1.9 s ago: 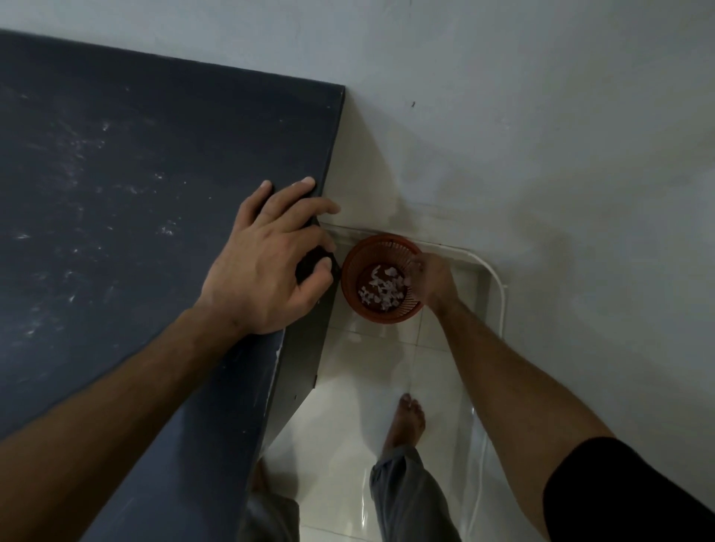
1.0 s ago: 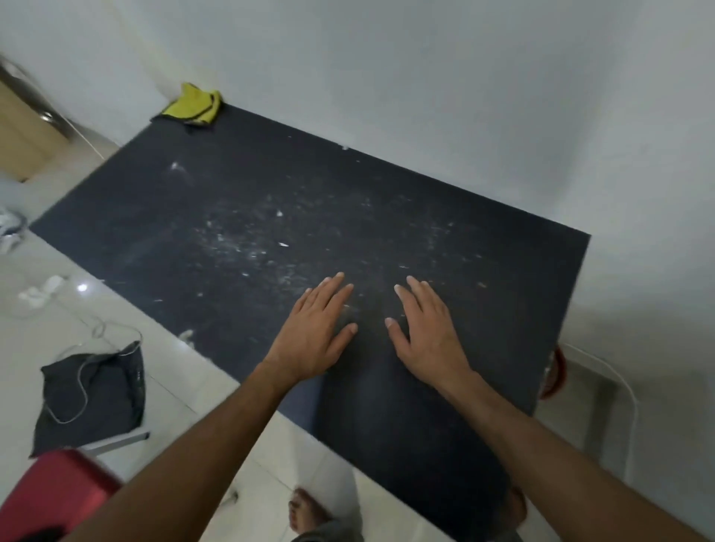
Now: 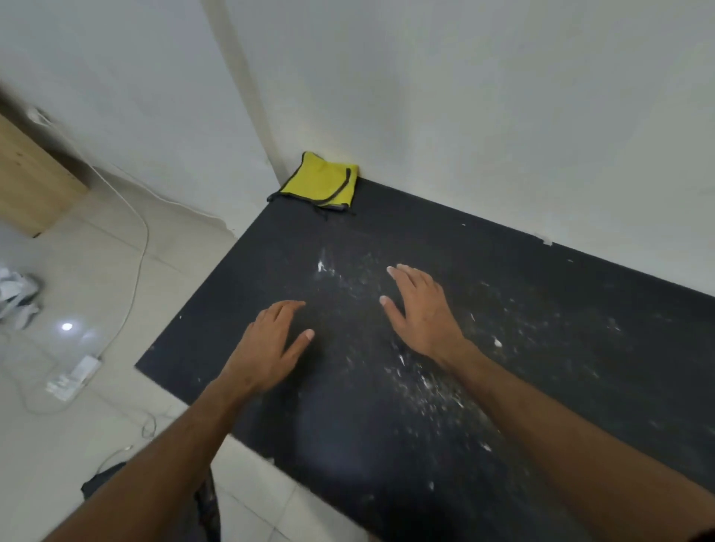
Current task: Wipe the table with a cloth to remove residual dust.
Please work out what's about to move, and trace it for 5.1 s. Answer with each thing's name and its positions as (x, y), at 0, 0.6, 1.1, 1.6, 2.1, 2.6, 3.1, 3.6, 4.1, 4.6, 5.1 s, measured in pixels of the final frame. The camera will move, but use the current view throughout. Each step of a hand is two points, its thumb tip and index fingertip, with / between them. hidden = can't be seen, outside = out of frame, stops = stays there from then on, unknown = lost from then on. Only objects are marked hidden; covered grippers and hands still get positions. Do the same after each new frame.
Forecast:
yellow cloth with dark trim: (320, 182) (315, 183) (338, 226) (301, 289) (296, 332) (259, 381) (352, 428) (423, 475) (532, 534) (433, 470) (559, 424)
left hand: (310, 329)/(300, 304) (262, 268)/(269, 245) (239, 247)/(248, 241) (226, 254)/(244, 251) (252, 248)/(271, 253) (267, 270)/(278, 255) (307, 324)/(317, 300) (346, 369)/(356, 340) (400, 427)/(404, 384) (391, 400)/(395, 370) (315, 330)/(319, 302)
right hand: (386, 298)/(394, 272) (314, 188)/(308, 180) (321, 238)/(329, 221) (290, 305)/(288, 278) (276, 349)/(286, 318) (235, 399)/(248, 363) (316, 431)/(353, 411) (382, 474)/(424, 460) (490, 528)/(532, 508) (394, 492)/(427, 455) (516, 400)/(546, 397)

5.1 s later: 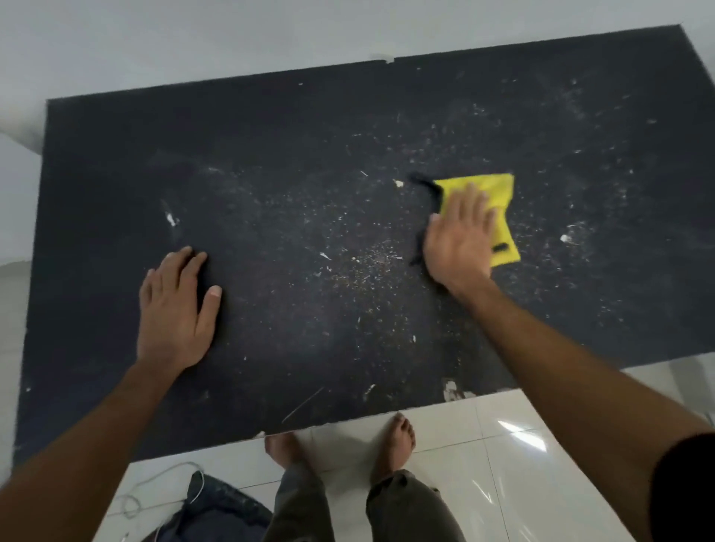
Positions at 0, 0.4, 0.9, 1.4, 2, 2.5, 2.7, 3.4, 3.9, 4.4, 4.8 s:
yellow cloth with dark trim: (478, 218) (246, 255) (194, 278) (249, 206) (230, 248) (179, 272) (165, 207) (329, 144) (384, 191) (424, 262) (498, 292)
left hand: (212, 285)/(197, 256) (164, 273)/(165, 253) (101, 251)/(104, 233) (103, 245)/(116, 237) (107, 247)/(119, 241) (83, 242)/(109, 240) (92, 242)/(101, 235) (112, 243)/(114, 230) (173, 259)/(176, 246) (339, 236)/(338, 227) (457, 241)/(445, 228)
right hand: (438, 221)/(458, 203) (221, 289)/(215, 256) (163, 322)/(156, 290) (234, 169)/(266, 143) (231, 237)/(233, 192) (180, 295)/(170, 269) (170, 227)/(155, 202) (332, 157)/(338, 140) (381, 201)/(386, 176) (419, 283)/(416, 252) (492, 294)/(504, 275)

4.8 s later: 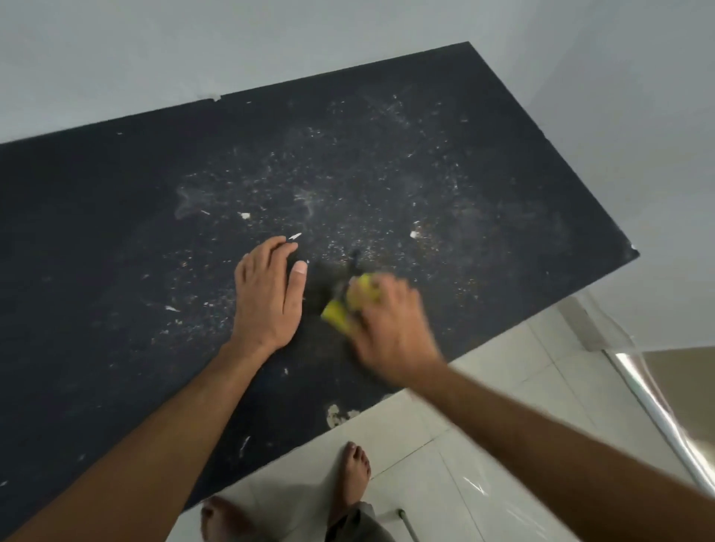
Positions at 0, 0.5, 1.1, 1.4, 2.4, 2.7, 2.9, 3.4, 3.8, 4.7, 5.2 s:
yellow cloth with dark trim: (352, 302) (497, 229) (428, 286) (564, 201) (422, 161) (264, 276) (364, 145) (333, 130) (192, 196) (103, 165) (125, 133)
left hand: (296, 262)/(293, 251) (317, 272)/(303, 255) (334, 290)/(317, 263) (329, 282)/(315, 262) (241, 255)/(236, 241) (212, 242)/(218, 235) (201, 241)/(196, 227) (171, 232)/(176, 226) (111, 213)/(122, 220) (109, 216)/(113, 201) outside/(20, 167)
right hand: (343, 306)/(357, 283) (500, 249)/(492, 220) (438, 310)/(414, 278) (568, 223)/(564, 191) (434, 175)/(427, 156) (287, 297)/(253, 275) (380, 161)/(369, 140) (347, 145)/(338, 125) (213, 214)/(184, 193) (109, 194)/(95, 174) (130, 152)/(123, 134)

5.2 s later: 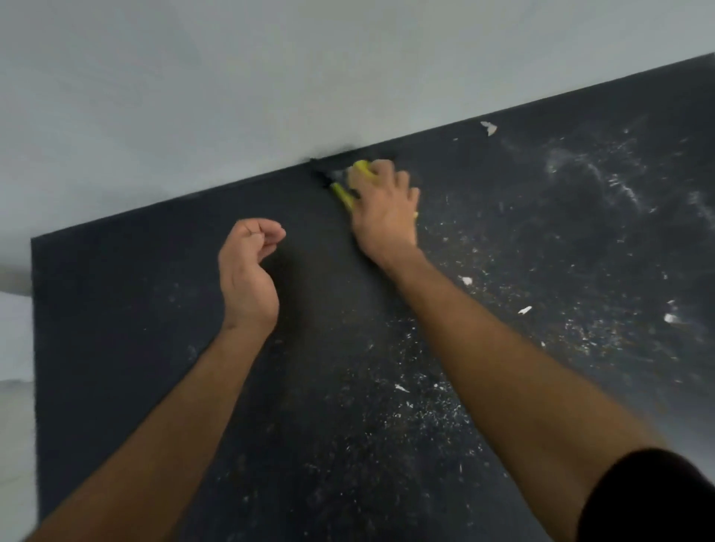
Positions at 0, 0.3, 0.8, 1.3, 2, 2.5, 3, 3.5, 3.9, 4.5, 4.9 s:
yellow cloth with dark trim: (355, 182) (347, 386) (420, 214) (521, 223) (645, 194) outside outside outside outside stops
small white paper scrap: (488, 127) (488, 127) (488, 127) (488, 127) (488, 127) (488, 127) (488, 127) (488, 127) (488, 127) (699, 81) outside
left hand: (258, 239)/(281, 230) (303, 224)/(328, 223) (419, 201)/(410, 190) (469, 194)/(451, 186) (468, 198)/(453, 185) (552, 202)/(536, 194) (649, 196)/(636, 186) (640, 151)/(633, 150) (632, 155)/(617, 155) outside/(693, 113) outside
right hand: (350, 199)/(343, 178) (386, 401)/(342, 402) (412, 241)/(404, 211) (540, 236)/(530, 212) (669, 199)/(654, 181) outside outside outside outside outside outside

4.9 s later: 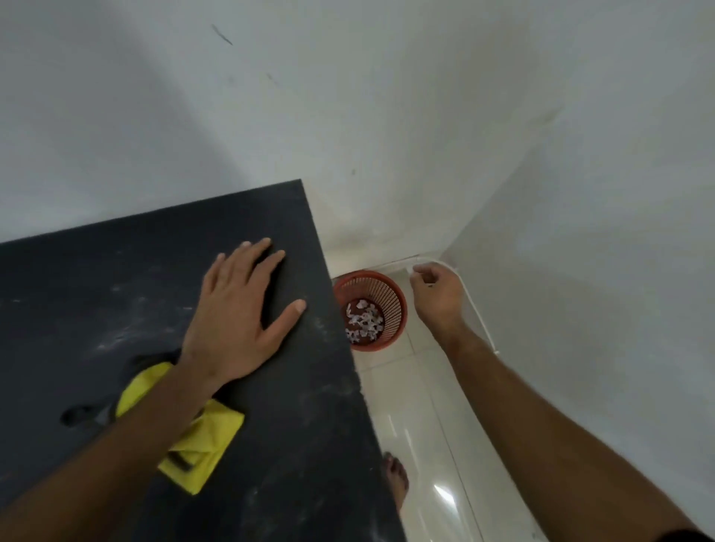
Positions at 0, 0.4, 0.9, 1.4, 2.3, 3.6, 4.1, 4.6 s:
yellow cloth with dark trim: (179, 427) (179, 427) (179, 427) (160, 395) (50, 324) (397, 365) (397, 460) outside
small white paper scrap: (410, 270) (383, 291) hidden hidden hidden hidden hidden hidden
left hand: (298, 300)/(280, 256) (298, 299)/(277, 253) (286, 298)/(272, 259) (34, 387)/(38, 348) outside outside outside outside
right hand: (414, 274)/(411, 272) (398, 284)/(393, 291) (328, 285)/(323, 287) (91, 451)/(97, 397) (0, 350)/outside (387, 386)/(390, 360) (372, 512)/(373, 464) outside

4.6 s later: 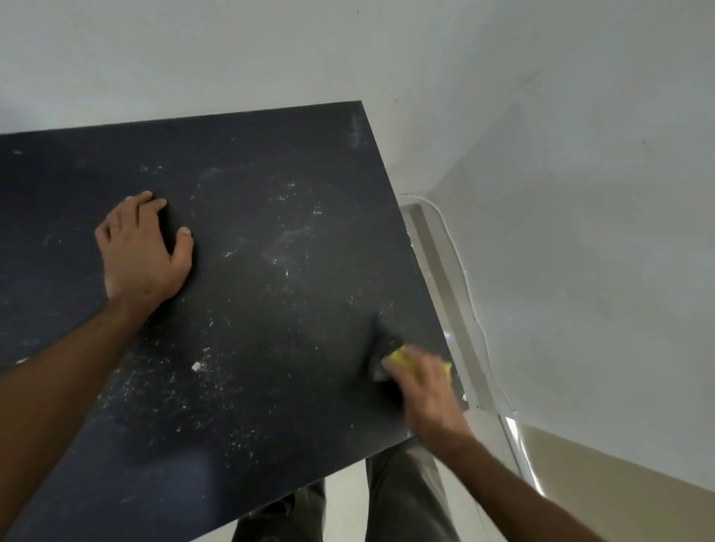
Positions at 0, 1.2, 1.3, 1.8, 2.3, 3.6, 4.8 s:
yellow cloth with dark trim: (407, 362) (339, 116) (379, 110) (330, 107) (183, 345) outside outside
left hand: (183, 228)/(157, 204) (182, 226)/(156, 203) (184, 226)/(156, 202) (179, 226)/(155, 204) (103, 282)/(131, 274) outside outside
right hand: (397, 388)/(393, 356) (337, 134)/(333, 115) (378, 117)/(382, 108) (321, 123)/(331, 111) (204, 366)/(178, 384) outside outside

